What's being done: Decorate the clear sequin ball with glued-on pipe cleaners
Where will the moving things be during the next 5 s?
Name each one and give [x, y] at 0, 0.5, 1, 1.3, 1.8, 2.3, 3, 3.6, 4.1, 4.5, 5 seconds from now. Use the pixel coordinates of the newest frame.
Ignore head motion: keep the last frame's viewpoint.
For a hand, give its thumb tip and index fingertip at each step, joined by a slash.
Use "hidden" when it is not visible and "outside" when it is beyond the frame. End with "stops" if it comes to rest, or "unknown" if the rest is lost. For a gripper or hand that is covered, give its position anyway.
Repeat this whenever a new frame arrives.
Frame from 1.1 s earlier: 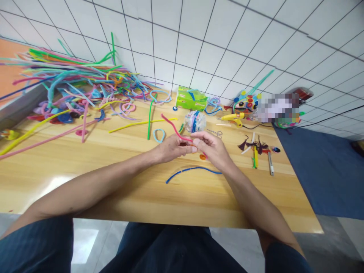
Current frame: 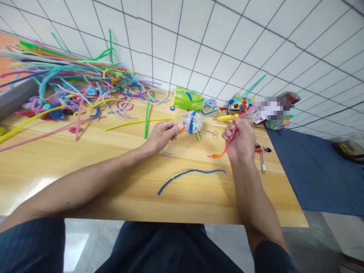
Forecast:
pink pipe cleaner: [234, 130] [219, 131] [216, 129] [217, 128] [214, 130] [198, 117] [212, 126] [213, 121] [210, 147] [242, 127] [236, 101]
round orange plastic piece: [181, 130] [154, 97] [160, 104] [158, 105] [155, 105] stops
orange plastic piece: [217, 155] [217, 155] [217, 155] [217, 155] [197, 154] [192, 149] [195, 145] hidden hidden hidden [136, 90]
left hand: [186, 126]/[182, 132] [168, 121]/[162, 102] [159, 109]/[156, 110] [157, 109]/[157, 109] [199, 158]/[195, 160] [196, 153]/[194, 152] [200, 148]/[194, 158] [202, 165]/[190, 165] [201, 200]/[185, 200] [161, 117]/[152, 133] [140, 98]/[134, 103]
right hand: [235, 118]/[237, 125] [216, 122]/[219, 129] [212, 125]/[215, 130] [212, 124]/[216, 130] [215, 123]/[213, 128] [193, 135]/[196, 138] [209, 129]/[212, 140] [209, 138]/[208, 146] [208, 168]/[214, 179] [242, 143]/[244, 149] [234, 118]/[233, 120]

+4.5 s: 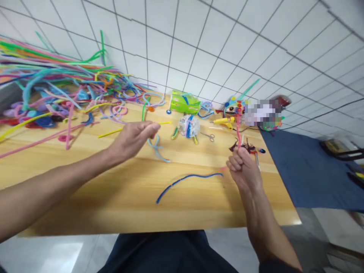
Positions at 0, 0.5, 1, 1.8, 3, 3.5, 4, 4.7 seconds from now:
pink pipe cleaner: [238, 133] [231, 105] [221, 92] [164, 151] hidden hidden hidden hidden
orange plastic piece: hidden [130, 96] hidden hidden [119, 110] stops
light blue pipe cleaner: [155, 147] [155, 147] [155, 147] [155, 147] [167, 146] [150, 137] [112, 127] [107, 127]
dark blue pipe cleaner: [188, 176] [188, 176] [188, 176] [188, 176] [188, 176] [188, 176] [183, 178] [183, 153]
left hand: [157, 124]/[148, 140] [135, 102]/[129, 108] [130, 99]/[135, 99] [141, 112]/[140, 112] [159, 140]/[157, 142] [134, 89]/[128, 97] [112, 91]/[103, 93] [172, 147]/[158, 155]
right hand: [238, 148]/[240, 154] [230, 122]/[228, 124] [215, 121]/[214, 126] [184, 154]/[183, 152] [178, 155]/[178, 158] [170, 168]/[165, 172] [180, 180]/[180, 178] [185, 157]/[184, 162]

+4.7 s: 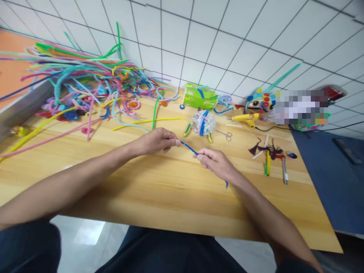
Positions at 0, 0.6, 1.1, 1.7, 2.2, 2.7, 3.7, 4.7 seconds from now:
dark blue pipe cleaner: [195, 152] [185, 150] [178, 147] [136, 96] [143, 87] [202, 158] [230, 178] [221, 174]
left hand: [182, 145]/[168, 152] [167, 147]/[161, 151] [142, 135]/[141, 136] [103, 91]/[103, 92] [109, 84]/[110, 90] [181, 147]/[182, 149] [203, 154]/[196, 160] [197, 156]/[199, 153]
right hand: [196, 156]/[196, 161] [200, 158]/[194, 158] [203, 159]/[201, 165] [206, 153]/[203, 150] [230, 130]/[227, 128] [185, 154]/[183, 143] [207, 151]/[205, 153] [205, 151]/[205, 153]

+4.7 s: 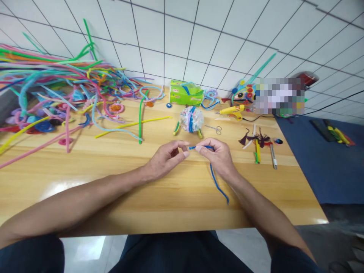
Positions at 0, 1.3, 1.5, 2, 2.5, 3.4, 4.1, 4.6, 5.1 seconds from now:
dark blue pipe cleaner: [212, 168] [207, 171] [206, 171] [202, 172] [203, 174] [198, 175] [197, 174] [198, 174] [212, 163]
left hand: [188, 153]/[190, 150] [187, 156]/[186, 157] [187, 154]/[185, 155] [186, 149]/[186, 144] [185, 150]/[184, 151] [187, 144]/[182, 154] [191, 150]/[183, 156] [189, 146]/[184, 155] [188, 147]/[182, 151]
right hand: [195, 148]/[196, 150] [192, 151]/[193, 154] [192, 151]/[193, 154] [193, 151]/[195, 154] [192, 152]/[192, 155] [191, 153]/[191, 156] [191, 153]/[193, 155] [192, 152]/[195, 154] [195, 147]/[196, 148]

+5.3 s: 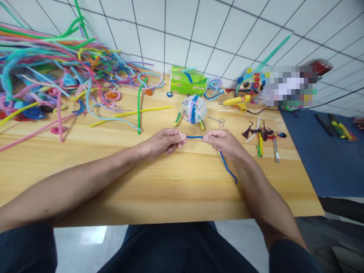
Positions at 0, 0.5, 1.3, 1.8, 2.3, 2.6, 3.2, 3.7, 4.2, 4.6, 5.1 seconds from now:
dark blue pipe cleaner: [220, 152] [220, 129] [257, 103] [234, 103] [214, 90] [210, 88] stops
yellow glue gun: [238, 101] [238, 101] [238, 101] [238, 101] [238, 101] [238, 101] [238, 101] [247, 91] [237, 102] [227, 107] [228, 107]
left hand: [191, 139]/[183, 144] [199, 142]/[191, 149] [197, 126]/[187, 106] [193, 128]/[190, 100] [194, 128]/[190, 101] [193, 128]/[190, 100] [193, 128]/[189, 101] [194, 127]/[191, 100] [196, 129]/[193, 100] stops
right hand: [202, 138]/[203, 141] [210, 144]/[210, 148] [219, 117]/[217, 124] [212, 110]/[207, 115] [212, 116]/[214, 124] [261, 128]/[259, 134] [248, 113]/[250, 108] [244, 101]/[247, 96] [222, 110]/[231, 110] [220, 113]/[226, 108] [221, 113]/[226, 109]

